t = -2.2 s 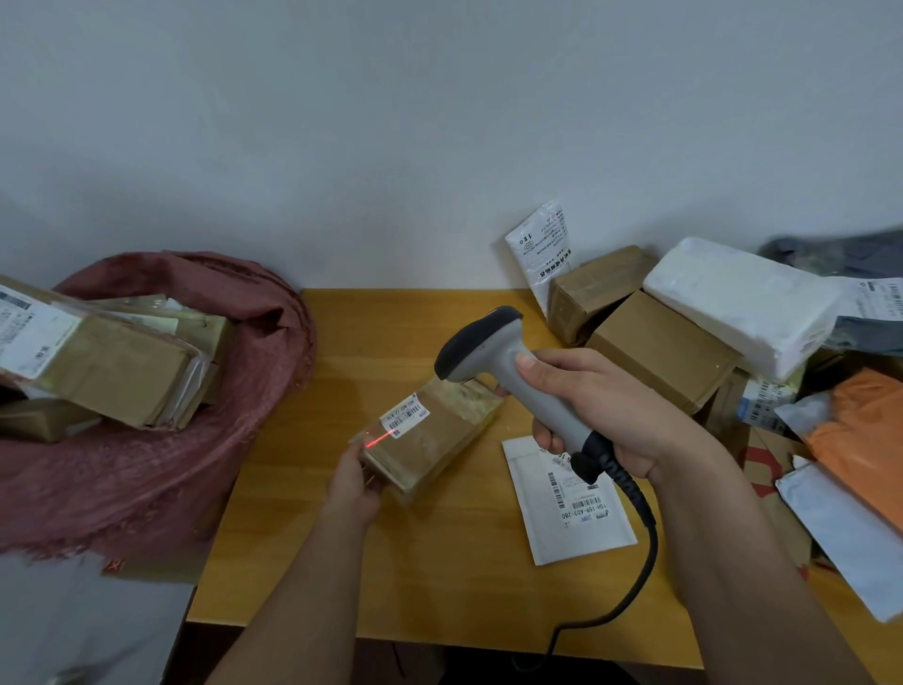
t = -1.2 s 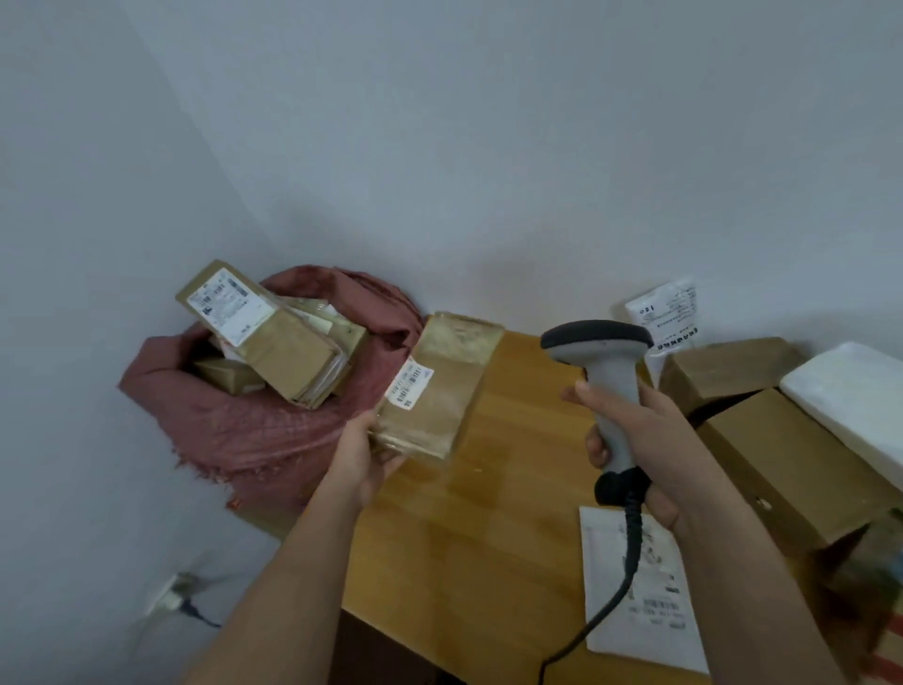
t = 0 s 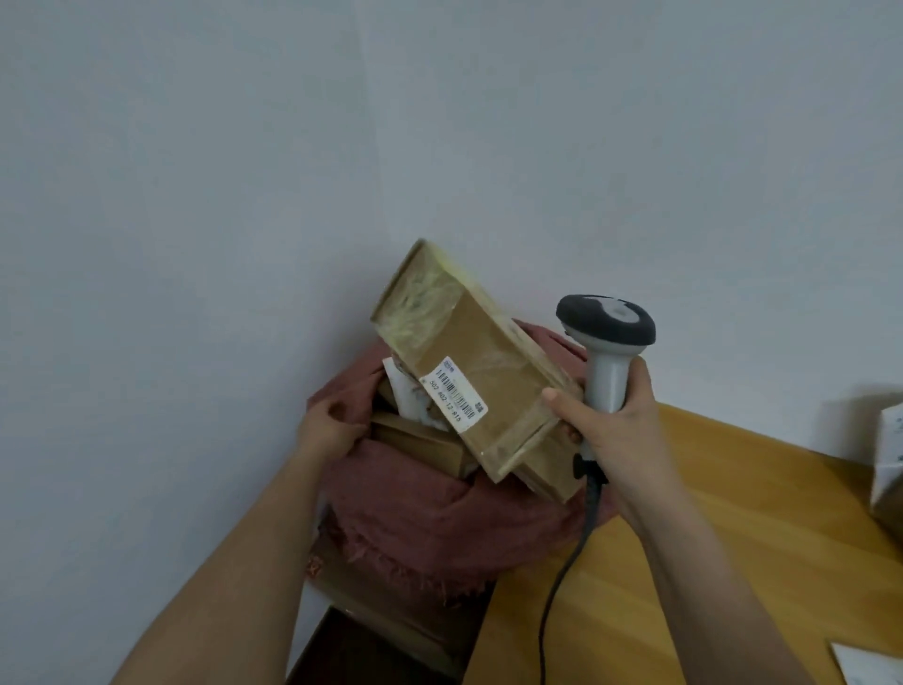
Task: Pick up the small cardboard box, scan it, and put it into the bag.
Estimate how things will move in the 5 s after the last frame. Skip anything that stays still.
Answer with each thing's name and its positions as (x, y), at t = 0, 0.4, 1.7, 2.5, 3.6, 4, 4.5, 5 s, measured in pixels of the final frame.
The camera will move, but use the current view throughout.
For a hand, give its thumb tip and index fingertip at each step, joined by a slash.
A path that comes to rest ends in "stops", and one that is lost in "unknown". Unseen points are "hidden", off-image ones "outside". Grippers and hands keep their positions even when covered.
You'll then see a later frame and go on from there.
gray barcode scanner: (605, 364) (536, 353) (687, 443) (752, 400) (743, 288) (745, 296) (792, 314) (773, 306)
flat taped cardboard box: (473, 360) (441, 409) (422, 403) stops
red woven sack: (444, 494) (437, 489) (479, 501) (499, 495) (473, 445) (475, 448) (505, 454) (513, 436)
long cardboard box with large label: (550, 469) (550, 469) (550, 469) (550, 469) (550, 469) (550, 469) (523, 358) (547, 333)
left hand: (366, 425)/(340, 404) (287, 384)/(300, 357) (369, 437)/(338, 458) (335, 329)/(367, 345) (330, 241)/(356, 231) (313, 263)/(325, 251) (518, 410)/(497, 344) (599, 403)/(601, 374)
right hand: (542, 386)/(591, 350) (481, 396)/(525, 342) (656, 456)/(680, 433) (702, 410)/(735, 392) (693, 278)/(716, 272) (690, 288)/(715, 279) (730, 302)/(765, 294) (715, 300)/(745, 288)

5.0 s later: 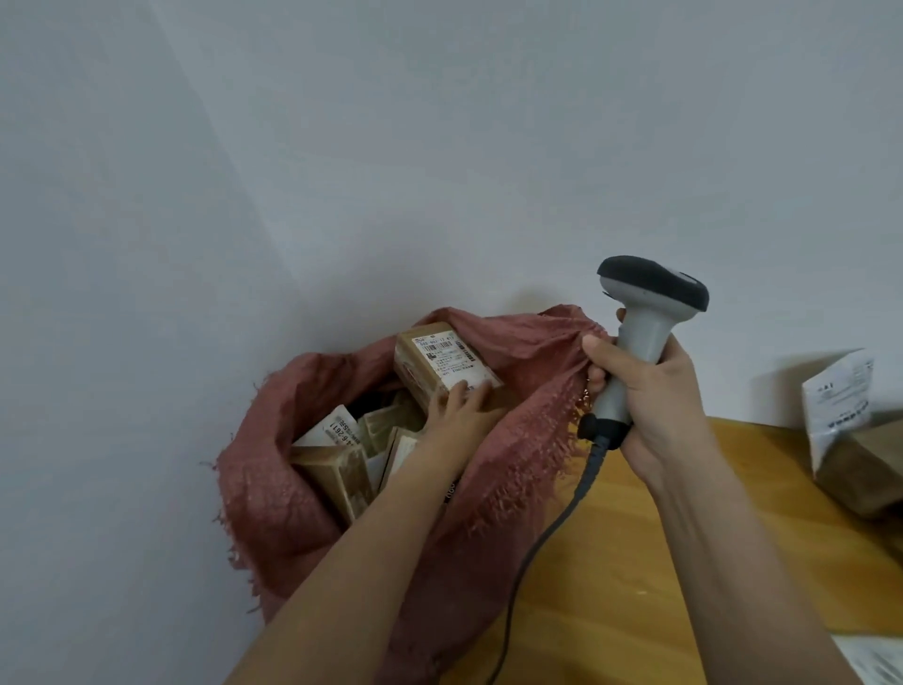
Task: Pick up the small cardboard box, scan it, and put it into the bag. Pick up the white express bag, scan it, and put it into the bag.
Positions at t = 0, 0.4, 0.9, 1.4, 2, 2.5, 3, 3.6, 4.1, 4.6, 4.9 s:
gray barcode scanner: (639, 333) (677, 336) (669, 366) (699, 448) outside outside outside outside outside outside outside
red woven sack: (416, 501) (425, 486) (435, 500) (487, 523) stops
long cardboard box with large label: (449, 370) (410, 372) (420, 377) stops
white express envelope: (871, 660) (871, 660) (871, 660) (871, 660) (871, 660) (871, 660) outside outside outside outside outside
left hand: (512, 438)/(515, 401) (443, 390)/(442, 366) (453, 423)/(435, 380) (474, 532)/(466, 532) (712, 533)/(722, 527) outside outside outside outside outside outside
right hand: (581, 334)/(610, 316) (617, 347)/(644, 316) (619, 365)/(640, 348) (648, 443)/(663, 430) outside outside outside outside outside outside outside

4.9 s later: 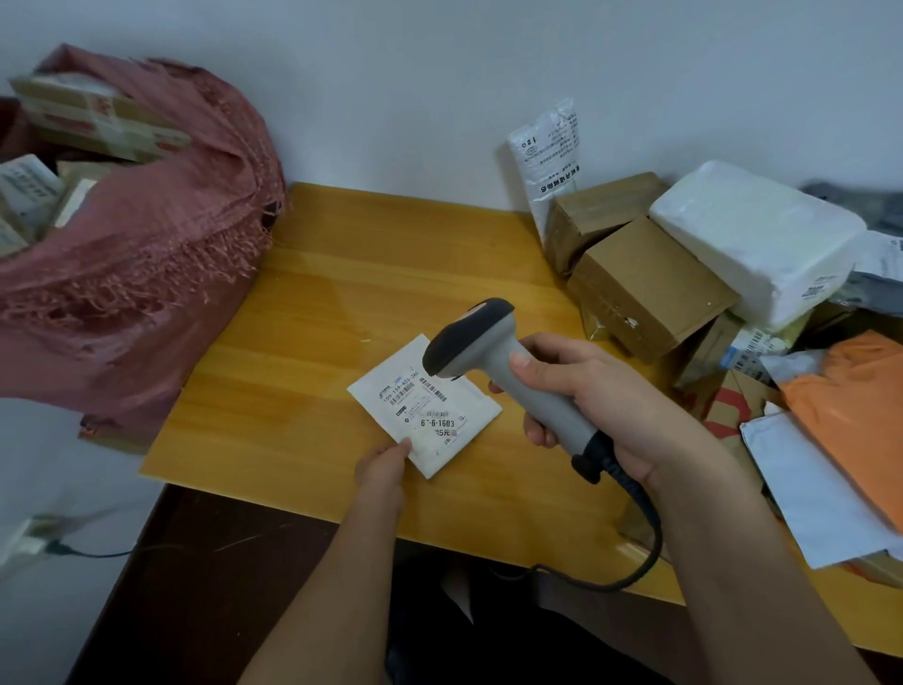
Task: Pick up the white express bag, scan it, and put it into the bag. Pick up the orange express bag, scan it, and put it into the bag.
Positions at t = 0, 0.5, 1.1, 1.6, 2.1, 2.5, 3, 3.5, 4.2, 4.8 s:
gray barcode scanner: (508, 370) (527, 351) (449, 229) (347, 186) (758, 303) outside outside outside (830, 430) (627, 421)
white express envelope: (423, 404) (418, 405) (296, 243) (35, 153) (70, 166) stops
orange express bag: (851, 417) (851, 417) (851, 417) (851, 417) (851, 417) (851, 417) outside outside (482, 416) (469, 432)
left hand: (411, 442)/(401, 449) (398, 443)/(393, 453) (253, 301)/(251, 310) (81, 165)/(40, 160) (424, 233)/(439, 221) outside/(861, 384) outside (832, 330)/(861, 343) (449, 486)/(434, 484) (485, 536)/(475, 483)
right hand: (501, 356)/(491, 365) (522, 332)/(500, 344) (407, 219)/(422, 200) (302, 168)/(327, 155) (722, 271)/(728, 262) outside outside outside (802, 413)/(796, 395) (616, 401)/(597, 405)

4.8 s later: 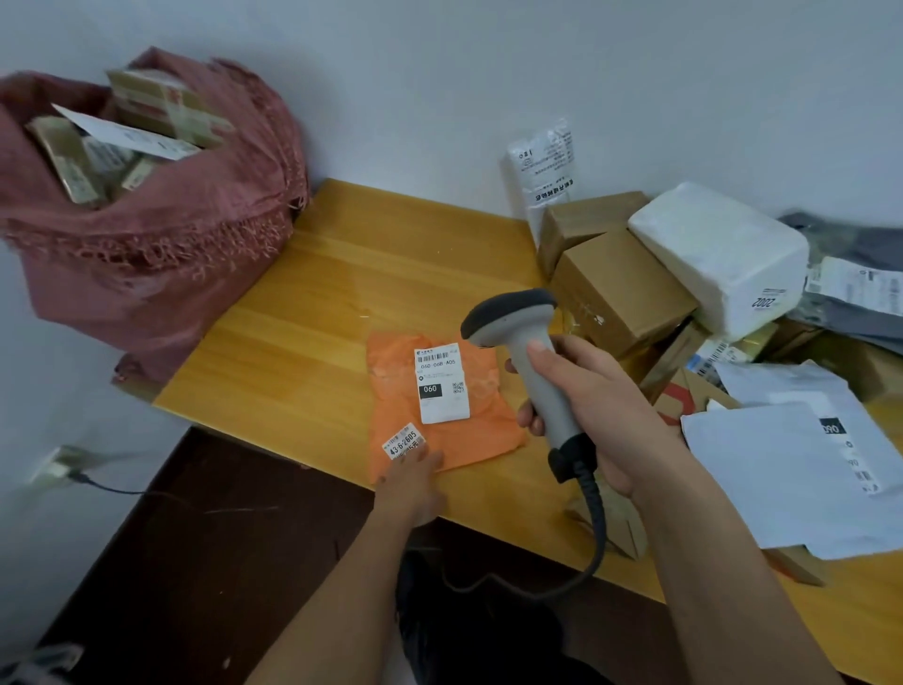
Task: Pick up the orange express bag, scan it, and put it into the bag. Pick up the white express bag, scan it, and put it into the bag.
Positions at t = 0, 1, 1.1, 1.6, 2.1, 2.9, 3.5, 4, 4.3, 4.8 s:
gray barcode scanner: (532, 360) (542, 347) (532, 335) (381, 180) (388, 175) outside outside (673, 443) (589, 449) (592, 418)
orange express bag: (440, 403) (445, 400) (449, 393) (301, 194) (143, 96) stops
small bluish-white express bag: (773, 473) (773, 473) (773, 473) (773, 473) (773, 473) (773, 473) (800, 428) (477, 451) (465, 457) (479, 444)
left hand: (439, 495)/(440, 450) (417, 423)/(378, 409) (411, 407)/(399, 400) (238, 225)/(234, 226) (192, 160)/(136, 135) (729, 475)/(679, 388) (731, 441)/(744, 413) (457, 500)/(446, 485) (439, 507)/(438, 502) (454, 496)/(454, 497)
right hand: (521, 340)/(511, 348) (530, 323)/(526, 331) (519, 311)/(516, 321) (361, 153)/(367, 164) (363, 145)/(379, 162) outside outside (663, 419)/(646, 421) (580, 424)/(566, 433) (585, 388)/(573, 402)

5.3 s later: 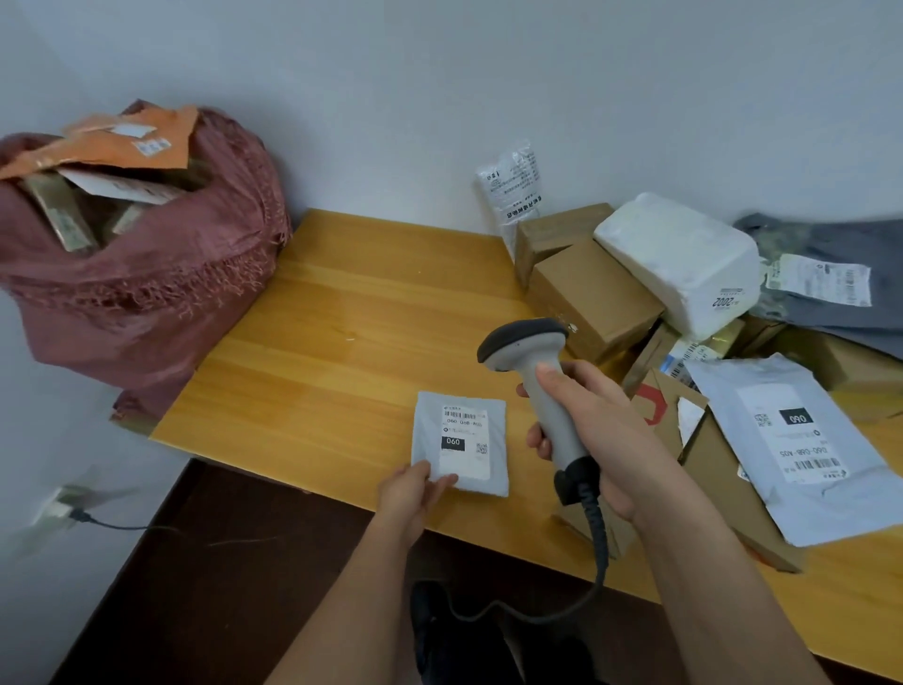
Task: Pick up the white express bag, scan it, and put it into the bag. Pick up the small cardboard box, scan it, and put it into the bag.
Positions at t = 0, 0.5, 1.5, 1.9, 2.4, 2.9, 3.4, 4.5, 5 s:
gray barcode scanner: (543, 386) (358, 214) (519, 256) (830, 381) (895, 440) (613, 381) (472, 352) (443, 323) (450, 278)
small bluish-white express bag: (460, 442) (240, 228) (148, 146) stops
small cardboard box with red markings: (652, 424) (652, 424) (652, 424) (652, 424) (631, 469) (454, 457) (403, 387) (405, 372) (391, 352)
left hand: (432, 471)/(434, 471) (181, 265)/(152, 276) (350, 230)/(353, 225) (654, 443)/(597, 370) (630, 495)/(577, 416) (447, 457)/(404, 447) (384, 439)/(346, 408) (388, 417)/(340, 358) (366, 408)/(313, 343)
right hand: (531, 360)/(527, 369) (325, 194)/(340, 194) (495, 235)/(507, 239) (809, 351)/(804, 359) (869, 406)/(863, 411) (593, 359)/(592, 360) (454, 333)/(462, 338) (432, 304)/(430, 313) (443, 246)/(426, 275)

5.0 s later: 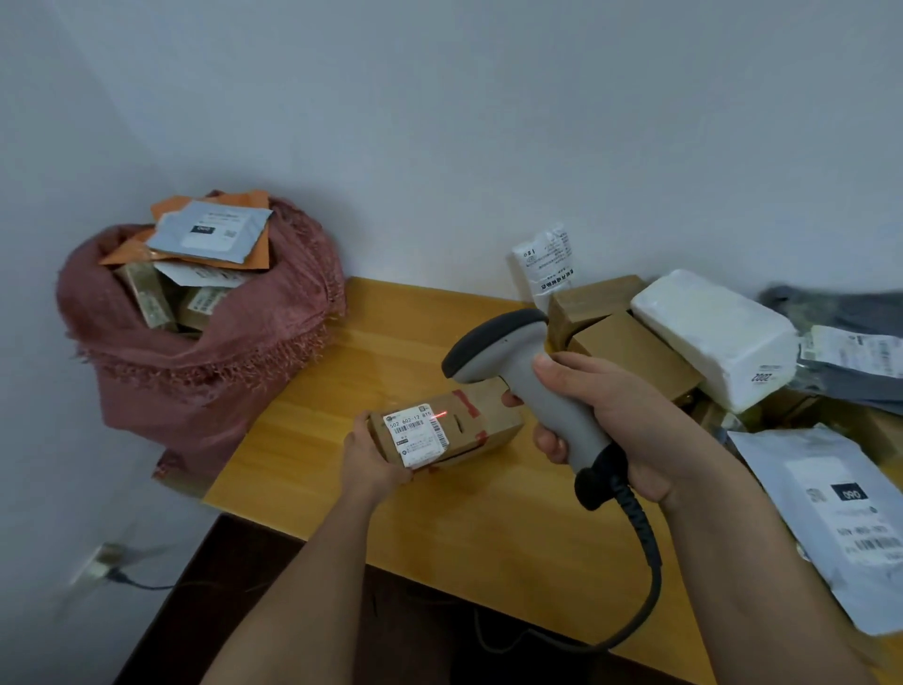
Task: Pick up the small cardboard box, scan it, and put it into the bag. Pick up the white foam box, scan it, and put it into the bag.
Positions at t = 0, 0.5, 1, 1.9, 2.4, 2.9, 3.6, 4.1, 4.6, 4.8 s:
gray barcode scanner: (531, 381) (540, 336) (412, 288) (353, 262) (705, 339) outside (722, 318) (561, 344) (522, 352) (519, 342)
small cardboard box with red markings: (446, 425) (416, 383) (199, 235) (202, 255) hidden hidden (222, 256) stops
white foam box: (715, 338) (715, 338) (715, 338) (715, 338) (715, 338) (696, 340) (545, 311) (422, 402) (429, 407) (455, 411)
left hand: (417, 478)/(367, 412) (399, 434)/(336, 380) (232, 305)/(142, 307) (259, 254)/(235, 228) (557, 308)/(559, 278) (725, 370)/(818, 323) (527, 365)/(540, 291) (448, 459)/(376, 421) (437, 430)/(365, 398) (464, 428)/(401, 395)
right hand: (530, 359)/(503, 373) (533, 312)/(512, 327) (391, 268)/(396, 276) (332, 244)/(347, 255) (692, 314)/(686, 322) outside (710, 294)/(697, 302) (543, 327)/(541, 334) (505, 334)/(507, 344) (507, 324)/(503, 336)

